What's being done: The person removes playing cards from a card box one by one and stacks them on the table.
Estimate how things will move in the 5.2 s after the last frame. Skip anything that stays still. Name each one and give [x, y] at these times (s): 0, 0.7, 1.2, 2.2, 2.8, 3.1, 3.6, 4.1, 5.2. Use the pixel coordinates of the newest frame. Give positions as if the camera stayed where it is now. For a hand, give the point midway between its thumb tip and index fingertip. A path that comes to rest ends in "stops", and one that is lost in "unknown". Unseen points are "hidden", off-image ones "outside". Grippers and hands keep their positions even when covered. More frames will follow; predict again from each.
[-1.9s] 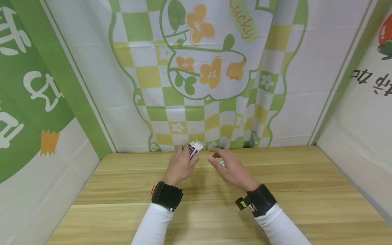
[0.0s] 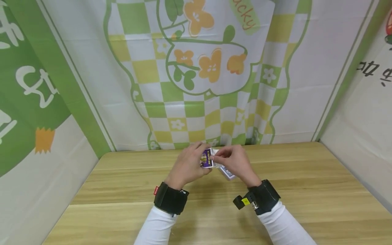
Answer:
purple playing card box: [206, 159] [200, 157] [199, 160] [197, 160] [186, 150] [183, 146] [183, 145] [184, 146] [187, 148]
blue-backed playing card: hidden [211, 155] [212, 158] [216, 160] [225, 149] [226, 153] [225, 160] [225, 163] [225, 164]
left hand: [206, 157] [201, 156] [199, 159] [197, 160] [185, 150] [183, 145] [184, 143] [185, 145] [186, 148]
right hand: [208, 157] [212, 154] [211, 157] [211, 162] [219, 154] [220, 156] [220, 163] [220, 166] [219, 162]

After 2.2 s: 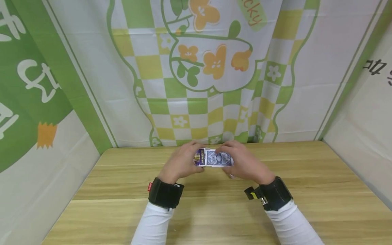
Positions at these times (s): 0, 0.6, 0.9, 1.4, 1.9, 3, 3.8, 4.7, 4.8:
purple playing card box: [200, 157] [189, 147] [186, 143] [186, 142] [187, 143] [190, 145] [200, 152] [203, 155] [203, 154]
blue-backed playing card: [219, 158] [228, 147] [229, 151] [228, 158] [228, 161] [228, 162] hidden hidden hidden
left hand: [199, 158] [188, 148] [186, 142] [187, 141] [188, 142] [189, 145] [199, 152] [203, 154] [203, 154]
right hand: [214, 160] [222, 152] [223, 154] [222, 161] [222, 164] [222, 160] [207, 150] stops

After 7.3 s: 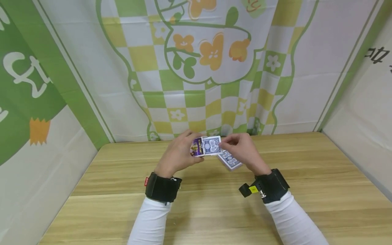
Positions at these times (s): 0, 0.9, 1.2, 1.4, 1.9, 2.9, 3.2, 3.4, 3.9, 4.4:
blue-backed playing card: [211, 146] [214, 149] [214, 150] [215, 150] [216, 150] [221, 149] [224, 146] [226, 142] [226, 146] [226, 152]
right hand: [215, 144] [208, 153] [209, 154] [210, 153] [209, 154] [214, 152] [218, 149] [220, 147] [220, 151] [220, 155]

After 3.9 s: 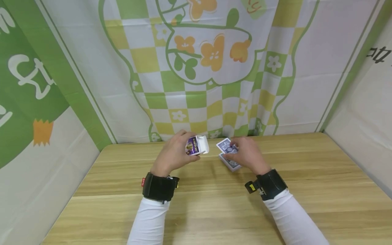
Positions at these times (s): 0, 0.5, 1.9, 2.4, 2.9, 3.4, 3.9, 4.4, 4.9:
purple playing card box: [193, 146] [193, 146] [194, 147] [194, 147] [196, 148] [200, 150] [204, 151] [207, 150] [204, 147]
blue-backed playing card: [227, 146] [228, 152] [227, 155] [227, 156] stops
left hand: [193, 147] [193, 146] [195, 147] [195, 147] [196, 148] [201, 150] [204, 151] [206, 149] [203, 147]
right hand: [221, 151] [222, 156] [222, 158] [223, 159] [218, 153] [205, 149] [207, 151] [209, 149] [214, 145]

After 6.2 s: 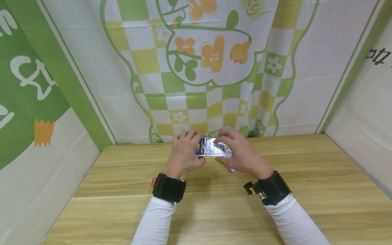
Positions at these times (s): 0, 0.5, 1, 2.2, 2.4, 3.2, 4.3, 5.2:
purple playing card box: [200, 148] [201, 148] [194, 145] [192, 144] [193, 143] [193, 143] [194, 144] [198, 146]
blue-backed playing card: [214, 148] [216, 149] [222, 143] [229, 144] [228, 147] [227, 153] [227, 156] hidden
left hand: [199, 147] [200, 148] [193, 146] [191, 143] [191, 143] [192, 143] [192, 144] [196, 146]
right hand: [210, 151] [209, 152] [216, 147] [223, 148] [223, 151] [222, 157] [222, 159] [204, 148]

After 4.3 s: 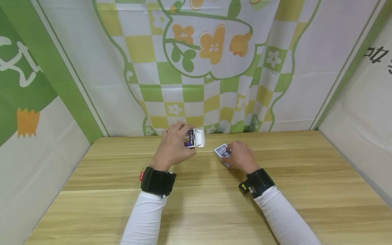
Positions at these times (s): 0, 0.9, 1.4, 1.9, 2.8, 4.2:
purple playing card box: [190, 139] [194, 141] [195, 142] [198, 144] [200, 145] [196, 143]
left hand: [189, 139] [192, 141] [194, 142] [197, 144] [199, 145] [195, 143]
right hand: [218, 155] [201, 144] stops

